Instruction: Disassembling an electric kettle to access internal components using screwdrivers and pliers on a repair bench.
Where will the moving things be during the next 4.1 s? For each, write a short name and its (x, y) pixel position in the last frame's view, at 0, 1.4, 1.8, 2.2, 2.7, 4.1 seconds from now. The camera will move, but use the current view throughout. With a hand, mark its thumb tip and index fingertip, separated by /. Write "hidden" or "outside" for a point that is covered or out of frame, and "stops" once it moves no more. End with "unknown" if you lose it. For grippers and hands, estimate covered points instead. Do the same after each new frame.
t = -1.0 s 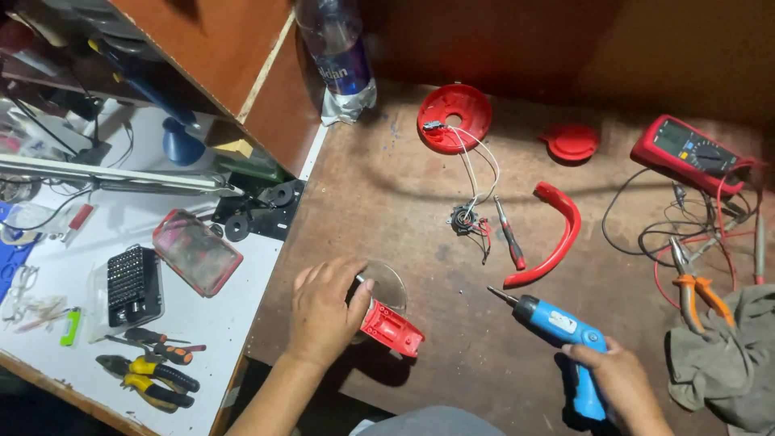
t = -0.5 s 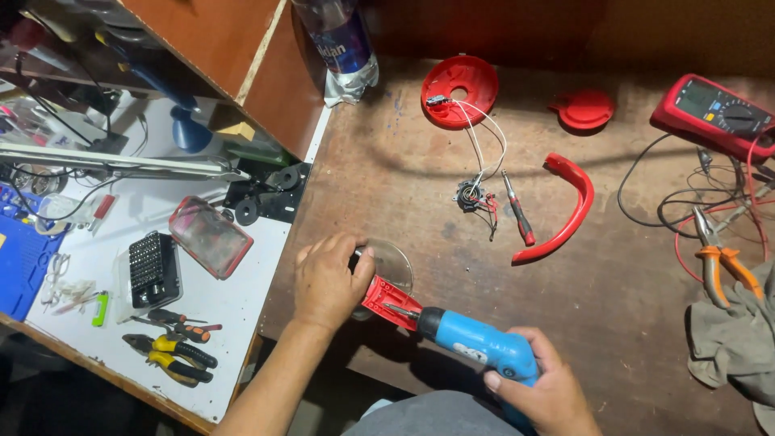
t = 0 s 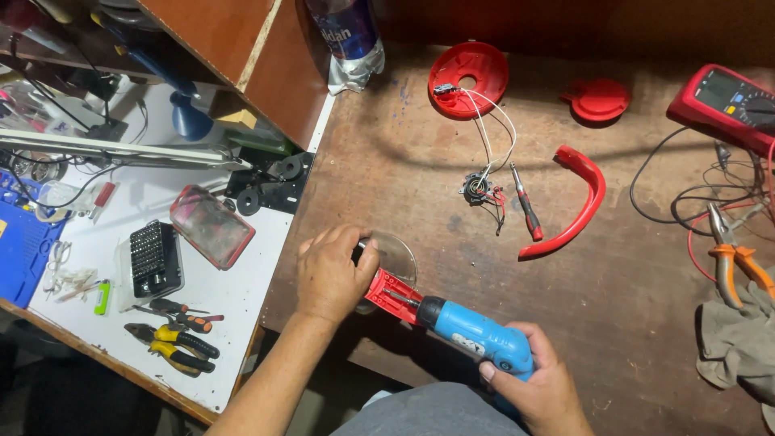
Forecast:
blue cordless screwdriver: (475, 335) (474, 342) (476, 341) (487, 340) (502, 331) (496, 222)
red kettle handle frame with mounting bracket: (394, 297) (394, 297) (394, 297) (404, 301) (409, 302) (377, 107)
left hand: (371, 246)/(366, 237) (373, 247)/(368, 236) (372, 264)/(374, 236) (391, 311)/(403, 281) (409, 320)/(410, 283) (372, 145)/(377, 150)
right hand: (484, 369)/(500, 337) (484, 382)/(505, 340) (486, 381)/(506, 341) (495, 377)/(514, 340) (510, 371)/(527, 333) (492, 245)/(506, 227)

